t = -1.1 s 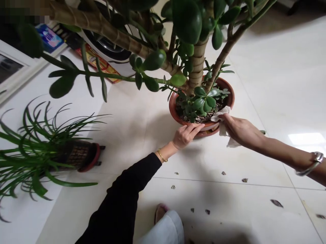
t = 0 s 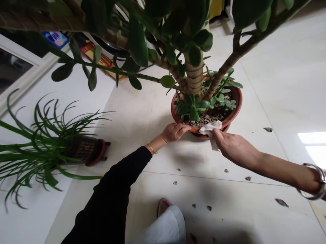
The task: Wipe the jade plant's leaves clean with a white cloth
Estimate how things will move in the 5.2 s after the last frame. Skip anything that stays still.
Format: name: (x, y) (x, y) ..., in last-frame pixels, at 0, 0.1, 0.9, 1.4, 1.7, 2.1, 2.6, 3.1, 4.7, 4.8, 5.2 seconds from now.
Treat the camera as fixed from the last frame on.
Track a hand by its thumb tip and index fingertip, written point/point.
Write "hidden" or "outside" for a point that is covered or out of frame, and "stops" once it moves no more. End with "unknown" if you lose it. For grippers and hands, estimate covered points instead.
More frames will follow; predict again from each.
white cloth: (211, 129) (209, 129) (222, 113) (216, 101) (213, 104) (214, 104) (229, 135) (230, 124) hidden hidden (217, 121)
left hand: (184, 129)/(189, 128) (183, 128)/(187, 127) (203, 125)/(208, 109) (210, 118)/(211, 95) (210, 119)/(215, 102) (210, 120)/(208, 97) (213, 123)/(205, 96) (214, 123)/(210, 97) (213, 126)/(209, 101) (214, 128)/(207, 102) (209, 126)/(205, 107)
right hand: (223, 141)/(213, 141) (220, 140)/(212, 140) (224, 126)/(222, 125) (215, 114)/(217, 117) (215, 119)/(214, 118) (218, 116)/(214, 114) (227, 118)/(236, 118) (232, 107)/(234, 109) unknown

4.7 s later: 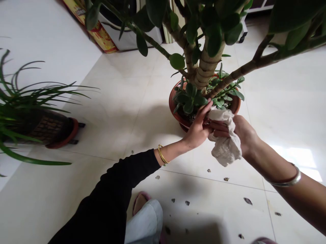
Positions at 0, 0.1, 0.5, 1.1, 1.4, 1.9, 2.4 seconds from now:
white cloth: hidden hidden (219, 124) (212, 116) (225, 134) (215, 119) (213, 115)
left hand: (215, 129)/(217, 103) (216, 131)/(213, 103) (211, 128)/(209, 108) (208, 124)/(210, 108) (211, 121)/(209, 111) (209, 119)/(208, 106) (209, 119)/(210, 100)

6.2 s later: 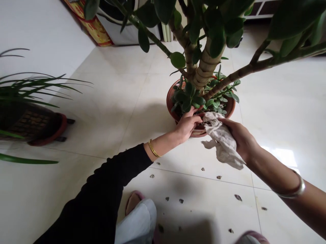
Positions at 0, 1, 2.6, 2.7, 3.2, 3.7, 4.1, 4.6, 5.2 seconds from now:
white cloth: (222, 139) (217, 109) (235, 129) (235, 127) (243, 129) (252, 132) (242, 97) (241, 103) (249, 89)
left hand: (203, 121)/(203, 109) (213, 123)/(218, 103) (213, 125)/(217, 109) (212, 121)/(218, 105) (208, 119)/(217, 104) (211, 120)/(220, 106) (230, 117)/(235, 92) (226, 117)/(238, 92) (229, 91)/(244, 87)
right hand: (216, 120)/(212, 122) (218, 118)/(217, 117) (223, 104)/(218, 103) (221, 103)/(218, 103) unknown

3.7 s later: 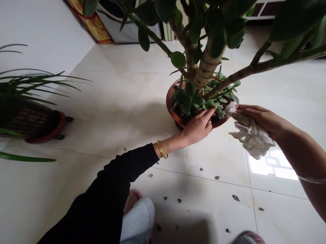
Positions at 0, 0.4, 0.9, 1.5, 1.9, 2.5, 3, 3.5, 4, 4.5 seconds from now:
white cloth: (251, 134) (242, 99) (240, 104) (249, 90) (250, 91) (251, 87) (241, 92) (242, 93) (257, 90) (254, 96)
left hand: (210, 120)/(219, 107) (229, 118)/(235, 93) (226, 118)/(238, 93) (229, 92)/(243, 88) (231, 91)/(242, 87) (230, 93)/(239, 90) (226, 93)/(235, 95) (231, 95)/(238, 87) (231, 93)/(234, 90) (230, 93)/(230, 94)
right hand: (237, 110)/(235, 110) (238, 109)/(231, 104) (233, 120)/(230, 113) (245, 99)/(235, 95) (245, 101)/(234, 92) (245, 97)/(236, 93) (239, 107)/(229, 106) (236, 109)/(227, 109) (261, 94)/(266, 106) unknown

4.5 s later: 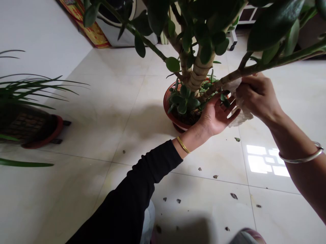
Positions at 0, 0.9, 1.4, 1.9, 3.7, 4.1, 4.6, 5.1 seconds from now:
white cloth: (245, 97) (241, 104) (238, 99) hidden hidden (241, 119) (221, 113) (218, 115)
left hand: (224, 95)/(223, 95) (224, 90)/(226, 92) (223, 91)/(224, 92) (222, 93)/(221, 95) (210, 116)/(211, 110) (210, 119)/(209, 110) (211, 121)/(213, 108) (211, 122)/(215, 107)

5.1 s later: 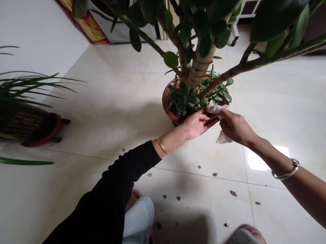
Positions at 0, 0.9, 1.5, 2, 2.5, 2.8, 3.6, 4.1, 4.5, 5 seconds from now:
white cloth: (218, 113) (234, 120) (221, 118) (221, 118) (236, 118) (222, 114) (221, 115) (227, 123) (220, 121) (228, 122)
left hand: (211, 120)/(215, 104) (211, 121)/(208, 100) (211, 120)/(207, 101) (211, 119)/(208, 101) (210, 120)/(208, 102) (210, 120)/(208, 102) stops
right hand: (222, 121)/(215, 121) (225, 111)/(229, 103) (218, 112)/(214, 115) (218, 113)/(212, 112) (241, 102)/(233, 106) (220, 112)/(218, 107) (219, 115)/(212, 112) (227, 111)/(224, 107) (222, 119)/(214, 118) (233, 111)/(227, 109)

